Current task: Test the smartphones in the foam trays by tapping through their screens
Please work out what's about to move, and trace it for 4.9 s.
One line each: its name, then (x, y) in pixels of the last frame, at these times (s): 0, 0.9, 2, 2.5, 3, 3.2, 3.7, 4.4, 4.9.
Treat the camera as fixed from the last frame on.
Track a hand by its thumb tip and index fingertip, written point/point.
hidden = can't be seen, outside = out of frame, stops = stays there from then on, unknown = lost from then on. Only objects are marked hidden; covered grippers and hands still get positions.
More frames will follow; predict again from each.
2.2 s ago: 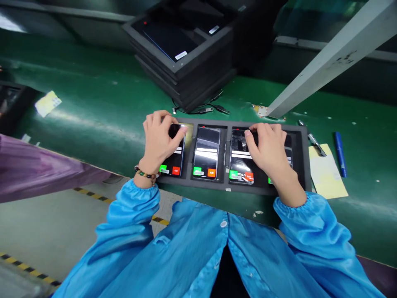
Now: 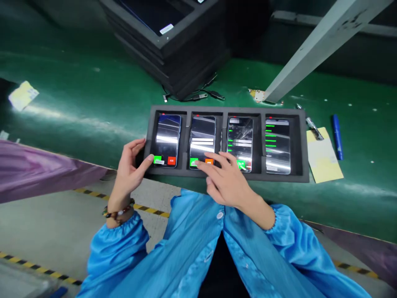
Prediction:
left hand: (154, 156)/(144, 141) (157, 137)/(154, 125) (158, 141)/(150, 125) (188, 131)/(173, 105) (188, 125)/(180, 103) (208, 129)/(202, 105) (213, 130)/(222, 113) (155, 131)/(147, 121) (155, 130)/(151, 122)
right hand: (211, 178)/(198, 166) (287, 170)/(277, 158) (279, 156)/(273, 142) (294, 147)/(292, 136) (283, 143)/(284, 133) (258, 144)/(257, 133) (248, 141)/(248, 135) (258, 148)/(254, 136) (282, 143)/(278, 133)

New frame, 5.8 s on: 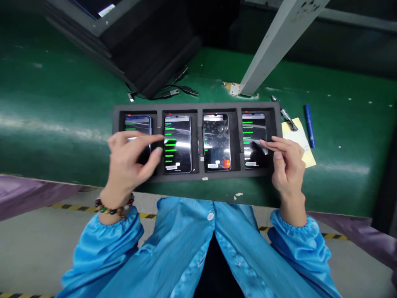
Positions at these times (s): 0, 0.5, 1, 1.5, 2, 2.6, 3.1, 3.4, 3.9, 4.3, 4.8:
left hand: (157, 148)/(159, 137) (174, 148)/(180, 140) (202, 142)/(210, 130) (194, 142)/(203, 128) (114, 154)/(123, 141) (101, 167)/(120, 156) (108, 150)/(110, 133) (124, 138)/(116, 122) (124, 138)/(118, 123) stops
right hand: (275, 153)/(265, 144) (273, 154)/(261, 148) (271, 160)/(262, 155) (263, 162)/(252, 157) (209, 168)/(192, 161) (192, 167)/(175, 159) (264, 159)/(257, 150) (237, 162)/(226, 150) (225, 147)/(218, 131) (233, 148)/(224, 137) (231, 149)/(223, 139)

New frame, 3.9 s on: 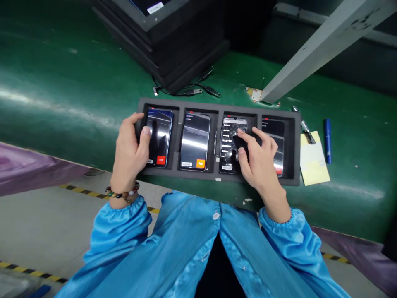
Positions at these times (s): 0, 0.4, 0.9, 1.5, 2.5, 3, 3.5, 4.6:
left hand: (148, 130)/(142, 114) (146, 130)/(141, 114) (147, 130)/(143, 116) (147, 131)/(144, 116) (147, 130)/(145, 116) (149, 131)/(146, 115) (152, 138)/(141, 118) (149, 135)/(141, 118)
right hand: (243, 150)/(238, 134) (251, 153)/(244, 140) (248, 153)/(242, 142) (247, 153)/(239, 141) (256, 154)/(249, 141) (286, 167)/(277, 157) (219, 169)/(206, 158) (261, 163)/(252, 151)

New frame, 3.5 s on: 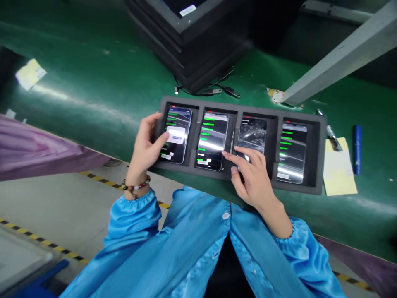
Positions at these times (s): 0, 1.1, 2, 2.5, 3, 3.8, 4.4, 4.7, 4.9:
left hand: (173, 134)/(163, 114) (169, 131)/(163, 114) (172, 130)/(171, 124) (206, 144)/(215, 138) (191, 134)/(199, 124) (161, 134)/(168, 130) (168, 130)/(173, 126) stops
right hand: (236, 169)/(223, 157) (280, 166)/(272, 154) (308, 170)/(299, 156) (311, 174)/(304, 158) (306, 175)/(296, 160) (293, 168)/(281, 156) (309, 171)/(300, 159) (305, 170)/(295, 158) (303, 170)/(292, 159)

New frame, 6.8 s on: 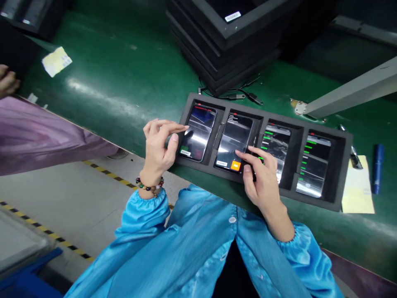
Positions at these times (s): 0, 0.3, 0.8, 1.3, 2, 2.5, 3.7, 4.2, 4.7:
left hand: (175, 134)/(185, 128) (198, 144)/(205, 135) (216, 134)/(211, 108) (220, 130)/(214, 105) (187, 140)/(177, 116) (186, 131)/(181, 115) (188, 117)/(186, 106) (187, 116)/(187, 108) (187, 116)/(188, 109)
right hand: (248, 167)/(239, 154) (247, 167)/(238, 154) (247, 167)/(239, 153) (250, 167)/(242, 154) (246, 167)/(239, 153) (287, 170)/(285, 156) (342, 176)/(327, 162) (322, 181)/(307, 170) (291, 174)/(280, 163)

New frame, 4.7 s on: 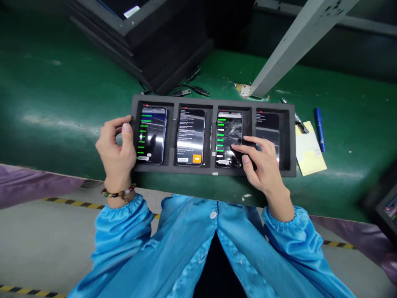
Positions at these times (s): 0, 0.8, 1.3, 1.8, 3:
left hand: (126, 127)/(130, 119) (131, 138)/(132, 126) (138, 144)/(133, 126) (134, 141)/(132, 126) (133, 141)/(133, 128)
right hand: (244, 156)/(234, 148) (210, 163)/(196, 153) (204, 164)/(191, 154) (207, 165)/(194, 161) (205, 162)/(191, 150)

